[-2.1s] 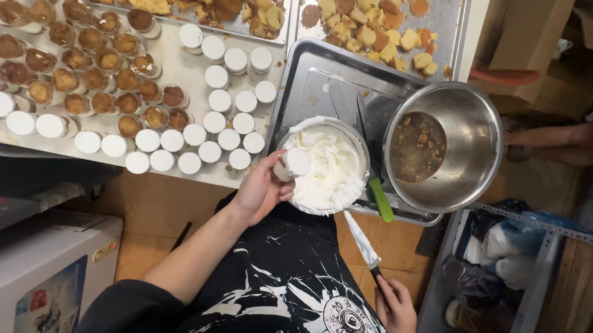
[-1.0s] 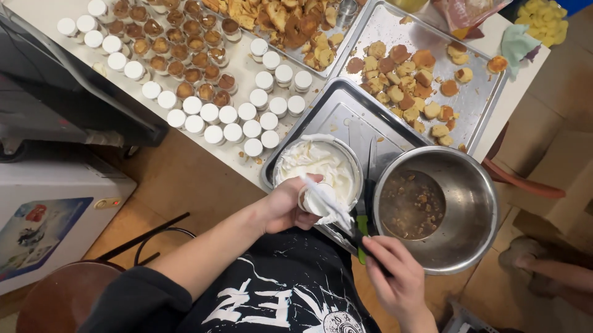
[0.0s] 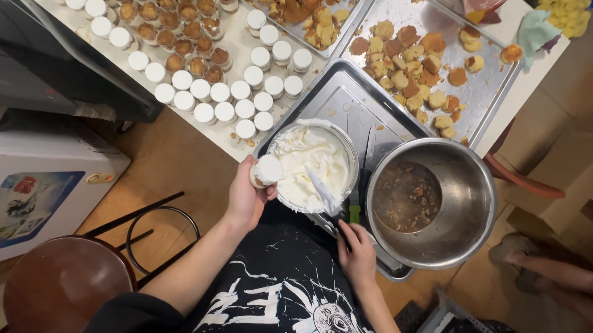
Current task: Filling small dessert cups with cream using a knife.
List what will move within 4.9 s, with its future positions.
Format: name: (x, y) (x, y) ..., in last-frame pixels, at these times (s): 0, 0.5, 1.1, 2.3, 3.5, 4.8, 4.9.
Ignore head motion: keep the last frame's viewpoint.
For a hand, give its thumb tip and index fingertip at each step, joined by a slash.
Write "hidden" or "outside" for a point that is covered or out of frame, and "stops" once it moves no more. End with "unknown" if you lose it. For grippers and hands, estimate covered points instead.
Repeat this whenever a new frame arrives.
black-handled knife: (330, 205) (366, 250) (339, 244) (351, 191) (347, 194) (359, 197) (358, 196)
small clear dessert cup: (266, 171) (276, 173) (273, 180) (313, 177) (312, 173) (323, 181) (324, 181)
left hand: (249, 156)/(266, 168) (259, 156)/(276, 168) (259, 163)/(276, 178) (292, 160)/(313, 163) (320, 192)/(310, 151) (307, 184)/(322, 163) (308, 186)/(322, 164)
right hand: (339, 236)/(342, 221) (372, 285)/(379, 269) (354, 271)/(351, 260) (365, 244)/(367, 216) (363, 248)/(361, 220) (376, 247)/(379, 219) (372, 245)/(378, 219)

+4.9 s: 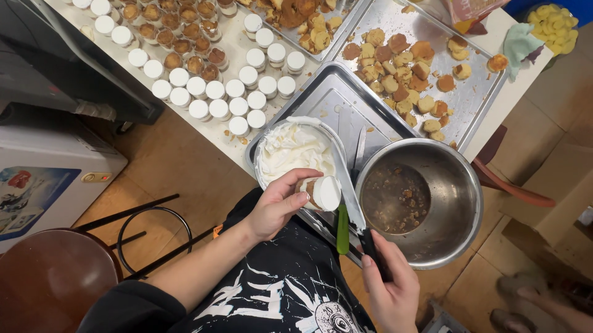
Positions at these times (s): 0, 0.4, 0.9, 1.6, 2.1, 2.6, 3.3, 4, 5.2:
black-handled knife: (354, 209) (352, 212) (323, 236) (345, 223) (328, 238) (371, 229) (339, 231) (368, 208) (387, 234)
small clear dessert cup: (322, 192) (322, 193) (320, 191) (302, 204) (294, 226) (302, 209) (305, 193) (263, 190) (236, 43)
left hand: (306, 196)/(320, 176) (307, 197)/(321, 176) (303, 192)/(318, 173) (295, 172)/(314, 193) (312, 196)/(313, 231) (302, 173)/(314, 198) (289, 168)/(314, 177) (277, 209)/(282, 175) (242, 70)/(237, 46)
right hand: (367, 259)/(373, 233) (364, 260)/(373, 236) (345, 287)/(347, 264) (360, 270)/(365, 242) (355, 272)/(354, 263) (385, 282)/(392, 263) (354, 274)/(361, 254) (380, 259)/(380, 234) (379, 270)/(387, 254)

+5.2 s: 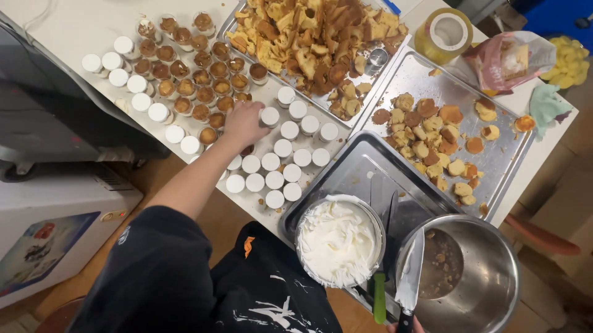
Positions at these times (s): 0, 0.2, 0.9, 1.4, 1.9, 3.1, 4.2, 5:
black-handled knife: (410, 282) (408, 281) (379, 297) (374, 306) (336, 309) (375, 332) outside outside
small clear dessert cup: hidden hidden (263, 140) (295, 203) (309, 216) (331, 238) (329, 259) (325, 265)
left hand: (267, 132)/(262, 108) (261, 140)/(254, 117) (261, 156)/(251, 114) (290, 215)/(289, 172) (309, 235)/(315, 202) (333, 267)/(345, 208) (325, 289)/(350, 230) (317, 292)/(352, 238)
right hand: (405, 323)/(410, 303) (401, 322)/(407, 302) outside/(403, 319) outside/(386, 314) outside/(348, 321) outside outside outside

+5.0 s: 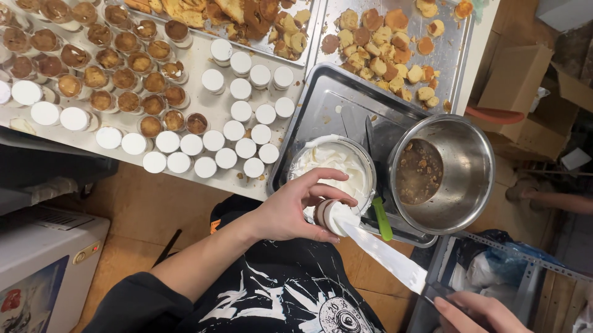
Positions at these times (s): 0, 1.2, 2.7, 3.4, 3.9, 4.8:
black-handled knife: (403, 268) (372, 241) (395, 259) (381, 251) (386, 256) (401, 250)
small clear dessert cup: (333, 216) (313, 198) (322, 210) (320, 201) (323, 204) (317, 198)
left hand: (333, 242)/(347, 179) (310, 219)/(314, 165) (309, 221)/(328, 175) (333, 222)/(323, 181) (333, 230)/(324, 182) (321, 220)/(311, 175)
right hand: (446, 308)/(453, 296) (389, 286)/(392, 262) (436, 315)/(428, 297) (423, 304)/(424, 283) (420, 315)/(422, 294) (432, 316)/(432, 298)

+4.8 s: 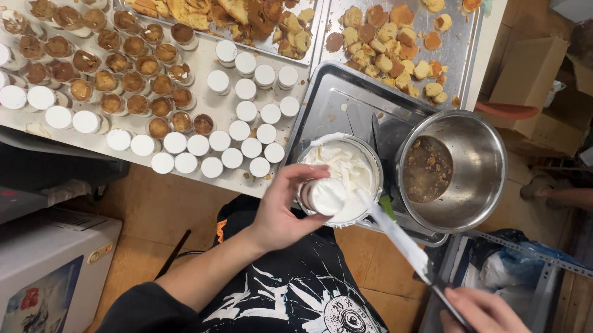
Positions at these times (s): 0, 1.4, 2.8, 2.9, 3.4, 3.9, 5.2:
black-handled knife: (410, 250) (383, 258) (368, 237) (369, 244) (377, 249) (383, 249) (393, 251)
left hand: (328, 218)/(317, 173) (327, 213)/(317, 161) (328, 217)/(323, 161) (327, 214)/(322, 160) (327, 219)/(323, 164) (325, 217)/(322, 162) (328, 224)/(326, 165)
right hand: (442, 317)/(442, 298) (416, 316)/(411, 293) (384, 279)/(390, 262) (393, 289)/(396, 273) (407, 296)/(405, 280) (412, 302)/(405, 282) (428, 306)/(428, 287)

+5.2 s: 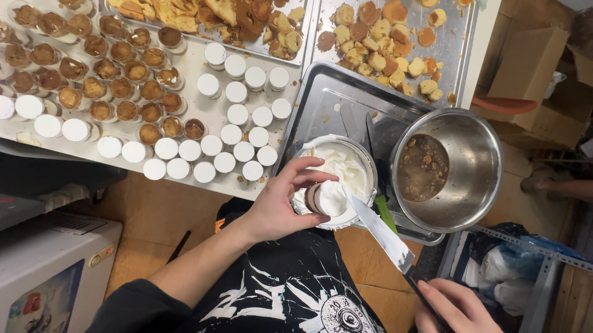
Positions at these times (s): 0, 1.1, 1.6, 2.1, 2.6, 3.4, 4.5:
black-handled knife: (393, 247) (349, 224) (375, 213) (383, 269) (371, 222) (384, 231) (381, 214)
small clear dessert cup: (326, 198) (327, 181) (320, 179) (323, 186) (330, 208) (335, 206) (339, 207)
left hand: (325, 222)/(322, 163) (333, 198)/(316, 152) (321, 200)/(312, 169) (316, 196)/(315, 176) (313, 178)/(342, 195) (314, 195)/(345, 205) (321, 216)/(332, 206)
right hand: (428, 301)/(428, 283) (373, 273)/(376, 250) (390, 253)/(391, 232) (392, 305)/(395, 292) (397, 264)/(391, 241) (410, 258)/(414, 250) (401, 239)/(403, 225)

